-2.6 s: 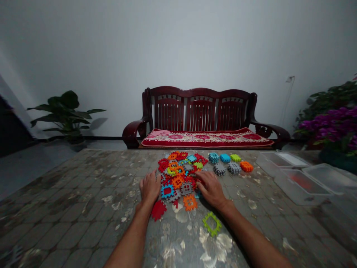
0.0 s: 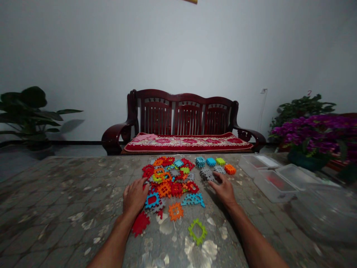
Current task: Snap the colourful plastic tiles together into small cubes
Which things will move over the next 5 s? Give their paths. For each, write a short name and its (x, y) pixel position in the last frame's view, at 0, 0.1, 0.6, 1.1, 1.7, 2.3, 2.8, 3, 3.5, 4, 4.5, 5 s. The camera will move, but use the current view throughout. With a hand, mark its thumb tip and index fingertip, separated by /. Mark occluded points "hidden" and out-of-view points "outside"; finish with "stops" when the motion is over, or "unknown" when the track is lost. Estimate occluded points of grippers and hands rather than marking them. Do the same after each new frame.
grey square tile: (210, 176) (211, 172) (208, 170) (206, 171) (206, 171) (206, 171) (206, 171) (206, 171) hidden hidden hidden hidden
grey square tile: hidden hidden hidden (191, 178) (187, 179) (193, 181) (192, 181) (192, 181) (208, 170) stops
right hand: (209, 181)/(211, 173) (209, 176)/(213, 169) (207, 173)/(212, 166) (197, 180)/(194, 176) (187, 179)/(184, 179) (198, 180)/(195, 176) (193, 189)/(194, 176) (193, 189)/(194, 178) (209, 174)/(211, 164) (212, 175)/(212, 163) (207, 175)/(212, 164) (204, 173)/(207, 166)

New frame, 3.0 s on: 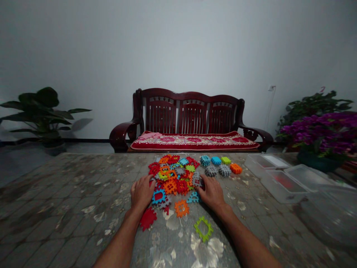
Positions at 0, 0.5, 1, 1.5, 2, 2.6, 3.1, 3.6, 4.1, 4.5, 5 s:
grey square tile: (197, 179) (213, 169) (212, 170) stops
right hand: (198, 187)/(199, 176) (214, 172)/(216, 163) (218, 173)/(217, 162) (212, 173)/(217, 163) (209, 172)/(212, 165) (197, 187)/(196, 182) (202, 181)/(200, 174) (197, 193)/(198, 190) (194, 200)/(194, 195) (202, 190)/(199, 191) (199, 184)/(195, 174)

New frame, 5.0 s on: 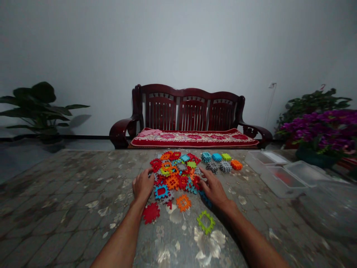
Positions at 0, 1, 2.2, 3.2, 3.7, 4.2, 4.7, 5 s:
lime green square frame tile: (206, 221) (196, 197) (209, 182) (208, 181) (208, 181) (209, 181) (222, 163) (229, 154)
right hand: (201, 180)/(197, 169) (198, 196)/(197, 191) (213, 176)/(209, 180) (211, 186)/(209, 176) (211, 186)/(210, 176) (211, 187)/(211, 175) (223, 166)/(226, 157) (231, 155)/(236, 150)

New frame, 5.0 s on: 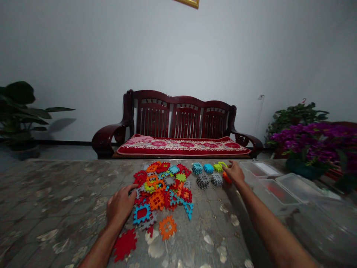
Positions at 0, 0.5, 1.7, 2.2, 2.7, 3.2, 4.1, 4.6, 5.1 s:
solid lime green tile: (181, 177) (181, 177) (181, 177) (210, 175) (230, 187) (229, 188) (229, 184) (232, 189) (233, 191)
left hand: (133, 190)/(137, 186) (132, 189)/(136, 187) (133, 190)/(137, 186) (133, 189)/(137, 186) (133, 189)/(137, 186) (133, 189)/(136, 186) (133, 188)/(136, 184) (126, 186)/(127, 178) (133, 182)/(133, 172)
right hand: (223, 166)/(229, 161) (220, 168)/(225, 163) (185, 182)/(181, 175) (211, 181)/(211, 171) (234, 193)/(233, 179) (230, 192)/(231, 184) (229, 187)/(232, 182) (234, 192)/(235, 186) (179, 204)/(173, 199)

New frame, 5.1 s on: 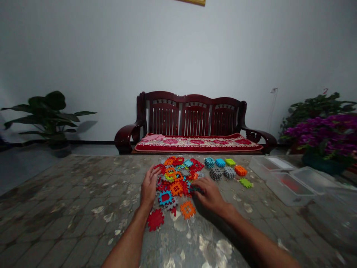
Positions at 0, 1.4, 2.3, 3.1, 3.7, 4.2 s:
orange square tile: hidden (218, 187) (241, 168) stops
left hand: (155, 173)/(154, 165) (155, 178)/(157, 174) (155, 178)/(157, 175) (155, 179)/(158, 176) (158, 179)/(161, 176) (167, 184)/(166, 177)
right hand: (196, 191)/(190, 187) (220, 192)/(217, 187) (241, 169)/(245, 165) (238, 174)/(242, 168) (212, 176)/(208, 171) (176, 184)/(170, 173)

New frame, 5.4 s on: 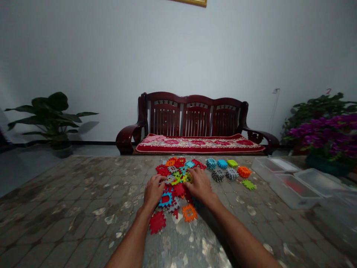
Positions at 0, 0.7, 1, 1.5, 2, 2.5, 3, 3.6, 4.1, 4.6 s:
lime green window tile: (186, 177) (212, 165) (235, 160) (232, 160) stops
lime green cut-out tile: (177, 179) (177, 179) (177, 179) (177, 179) (177, 179) (176, 178) (176, 179) (177, 177) (176, 177) (194, 175)
right hand: (186, 182)/(187, 172) (208, 171)/(211, 160) (233, 163)/(237, 155) (230, 164)/(234, 156) (210, 167)/(205, 163) (174, 186)/(174, 174) (180, 177)/(175, 175) (179, 178)/(175, 179) (177, 179)/(174, 176) (197, 174)/(194, 170)

